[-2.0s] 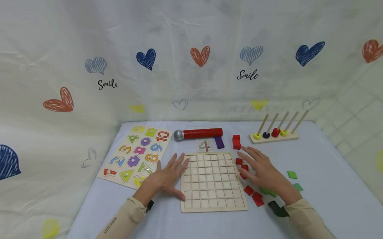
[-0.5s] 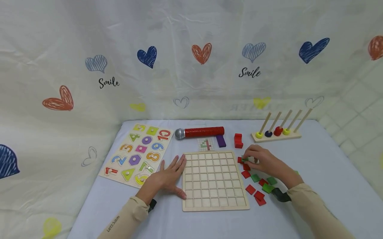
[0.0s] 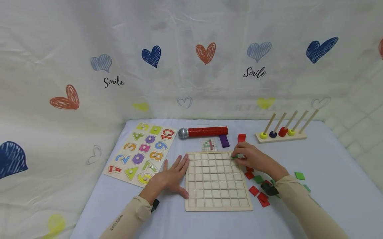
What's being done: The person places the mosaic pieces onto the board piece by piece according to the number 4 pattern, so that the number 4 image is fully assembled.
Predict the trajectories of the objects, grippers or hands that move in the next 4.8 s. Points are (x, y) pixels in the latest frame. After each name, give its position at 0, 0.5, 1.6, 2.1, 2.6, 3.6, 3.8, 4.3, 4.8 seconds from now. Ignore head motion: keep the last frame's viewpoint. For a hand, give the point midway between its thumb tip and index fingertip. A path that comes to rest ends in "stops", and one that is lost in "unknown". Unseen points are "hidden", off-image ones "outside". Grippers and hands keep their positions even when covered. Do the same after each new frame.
green square mosaic tile: (234, 157) (223, 156) (219, 157) stops
green square mosaic tile: (259, 179) (259, 179) (259, 179) (259, 179) (259, 179) (256, 176) (253, 174) (240, 171) (223, 167)
right hand: (239, 161) (226, 160) (226, 162) (241, 166) (252, 174) (259, 180) (257, 178) (245, 175) (228, 171)

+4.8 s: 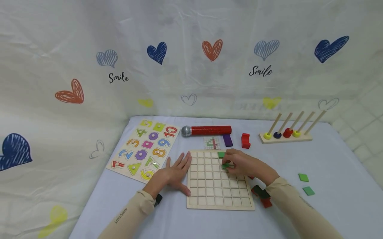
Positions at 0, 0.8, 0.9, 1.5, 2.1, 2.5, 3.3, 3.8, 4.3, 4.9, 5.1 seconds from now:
green square mosaic tile: (226, 166) (215, 161) stops
bright green square mosaic tile: (274, 190) (274, 190) (274, 190) (274, 190) (274, 190) (274, 190) (275, 190) (268, 183) (254, 177) (238, 174) (230, 172)
right hand: (231, 170) (221, 165) (221, 165) (226, 168) (243, 172) (254, 177) (276, 197) (269, 190) (257, 182) (241, 178) (234, 176)

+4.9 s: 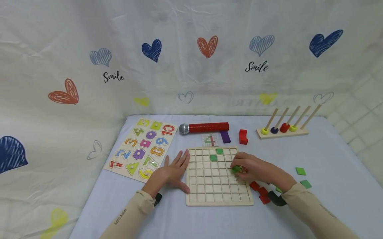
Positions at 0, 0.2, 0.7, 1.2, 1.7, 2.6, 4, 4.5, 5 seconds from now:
bright green square mosaic tile: (236, 170) (228, 168) (210, 165) stops
bright green square mosaic tile: (279, 190) (279, 190) (279, 190) (279, 190) (279, 190) hidden (280, 188) (282, 187) (274, 184)
right hand: (239, 174) (232, 172) (214, 169) (212, 169) (214, 170) (235, 171) (277, 193) (282, 194) (275, 192)

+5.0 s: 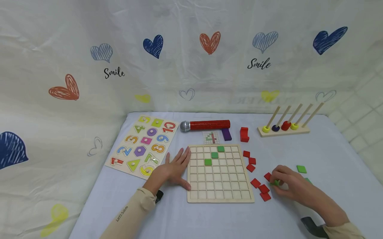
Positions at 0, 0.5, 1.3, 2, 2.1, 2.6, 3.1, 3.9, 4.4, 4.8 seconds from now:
bright green square mosaic tile: (276, 182) (261, 178) (231, 177) (205, 171) (203, 171) stops
right hand: (276, 190) (262, 186) (233, 183) (208, 176) (206, 175) (205, 173) (204, 174) (225, 171) (244, 170) (267, 171)

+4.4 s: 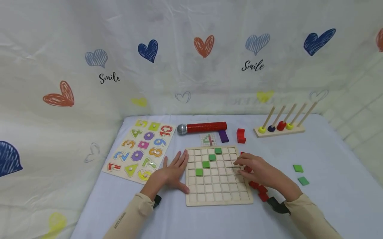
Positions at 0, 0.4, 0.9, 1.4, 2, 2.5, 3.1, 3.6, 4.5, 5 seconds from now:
green square mosaic tile: (276, 174) (276, 174) (276, 174) (276, 174) (273, 174) (250, 172) (208, 175) (201, 179) stops
right hand: (242, 171) (264, 171) (278, 178) (277, 180) (276, 180) (253, 177) (213, 179) (205, 183) (218, 181) (232, 178)

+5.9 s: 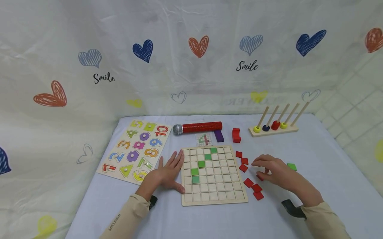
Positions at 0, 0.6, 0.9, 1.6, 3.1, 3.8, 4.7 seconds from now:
bright green square mosaic tile: (291, 167) (291, 167) (292, 167) (282, 170) (225, 178) (204, 180) (204, 179)
right hand: (258, 173) (294, 171) (295, 172) (285, 175) (231, 182) (209, 184) (208, 183)

